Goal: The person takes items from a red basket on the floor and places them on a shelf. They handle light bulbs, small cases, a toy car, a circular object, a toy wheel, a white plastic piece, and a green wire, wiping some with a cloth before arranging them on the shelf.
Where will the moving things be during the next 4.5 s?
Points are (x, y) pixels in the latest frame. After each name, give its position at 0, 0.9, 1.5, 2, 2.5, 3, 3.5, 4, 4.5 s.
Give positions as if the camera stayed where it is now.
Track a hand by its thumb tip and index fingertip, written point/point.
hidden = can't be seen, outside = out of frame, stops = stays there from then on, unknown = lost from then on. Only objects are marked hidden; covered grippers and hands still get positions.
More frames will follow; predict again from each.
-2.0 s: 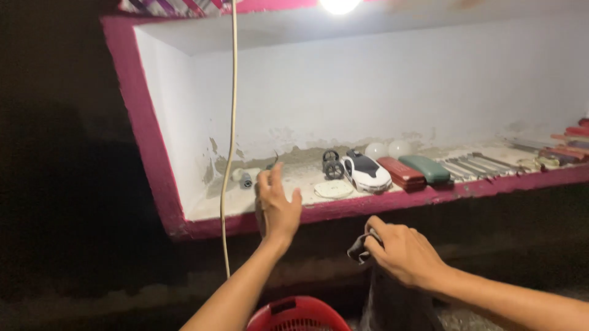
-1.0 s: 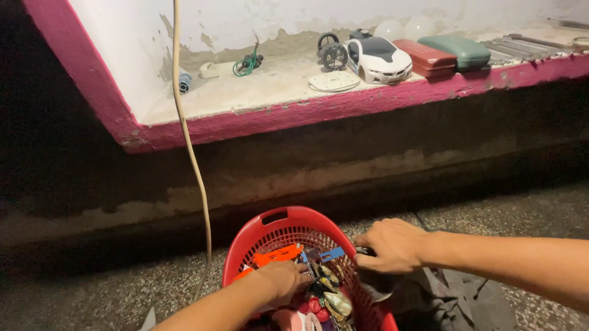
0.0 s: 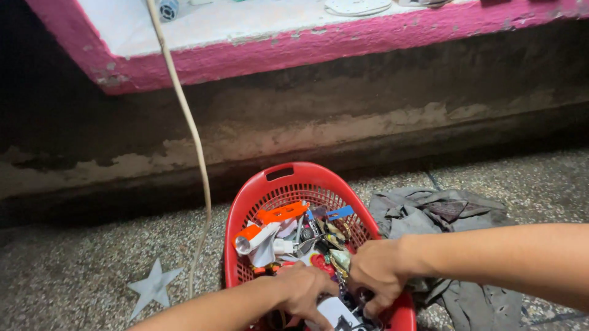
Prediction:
tangled black cable: hidden (331, 214) (306, 220) (306, 220) (306, 220) (306, 220) (306, 220) (306, 220) hidden
white square card: hidden hidden (324, 254) (326, 239) (326, 239) (326, 239) (326, 239) (326, 239) hidden
blue toy block: hidden (322, 319) hidden hidden (287, 240) hidden hidden hidden hidden
purple plastic piece: hidden (325, 309) (325, 309) (325, 309) (325, 309) (318, 291) (329, 247) (321, 258) (321, 258)
left hand: outside/(330, 299) (318, 213)/(308, 213) (320, 297)/(323, 289) (293, 253)/(275, 239) (293, 218)/(283, 224) (300, 228)/(298, 214) (326, 314)/(329, 303) (340, 301)/(342, 293) (302, 190)/(307, 206)
right hand: (373, 315)/(366, 298) (346, 207)/(357, 207) (352, 287)/(346, 279) (349, 284)/(341, 274) (353, 308)/(315, 317) (349, 302)/(332, 304) (339, 245)/(323, 228) (358, 230)/(352, 215) (360, 231)/(355, 212)

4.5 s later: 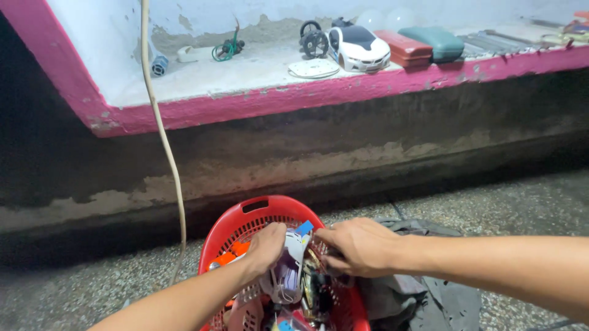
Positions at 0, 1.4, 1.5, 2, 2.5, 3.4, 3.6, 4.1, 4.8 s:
grey cloth: (423, 290) (391, 259) (398, 262) (407, 263) (416, 266) (408, 271) (410, 262) (419, 240) (412, 241)
white plastic toy car frame: (290, 262) (327, 237) (328, 231) (343, 243) (355, 238) (353, 239) (356, 232) (369, 212) (369, 191)
left hand: (279, 225)/(284, 240) (325, 201)/(334, 216) (321, 191)/(330, 213) (351, 229)/(343, 221) (362, 222)/(355, 214) (363, 220)/(356, 215) (371, 210)/(361, 210) (359, 212)/(354, 219) (358, 195)/(357, 191)
right hand: (328, 262)/(324, 244) (362, 175)/(353, 172) (350, 201)/(341, 179) (354, 196)/(350, 177) (369, 166)/(371, 179) (362, 178)/(365, 193) (366, 165)/(368, 180) (391, 157)/(406, 186) (395, 170)/(392, 157)

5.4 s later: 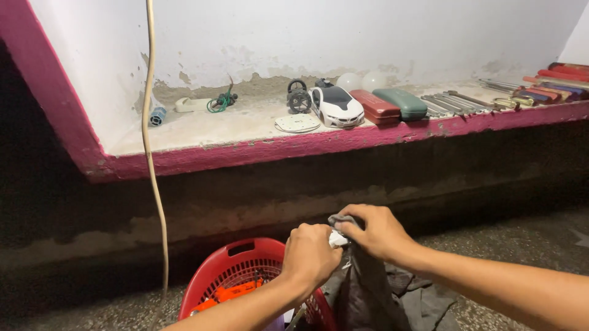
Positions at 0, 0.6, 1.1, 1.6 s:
grey cloth: (368, 290) (369, 294) (381, 292) (385, 282)
left hand: (337, 246)/(328, 240) (333, 252)/(324, 241) (334, 238)/(327, 234) (333, 229)/(328, 236)
right hand: (339, 225)/(340, 219) (337, 229)/(329, 216) (363, 215)/(352, 206) (359, 193)/(360, 195)

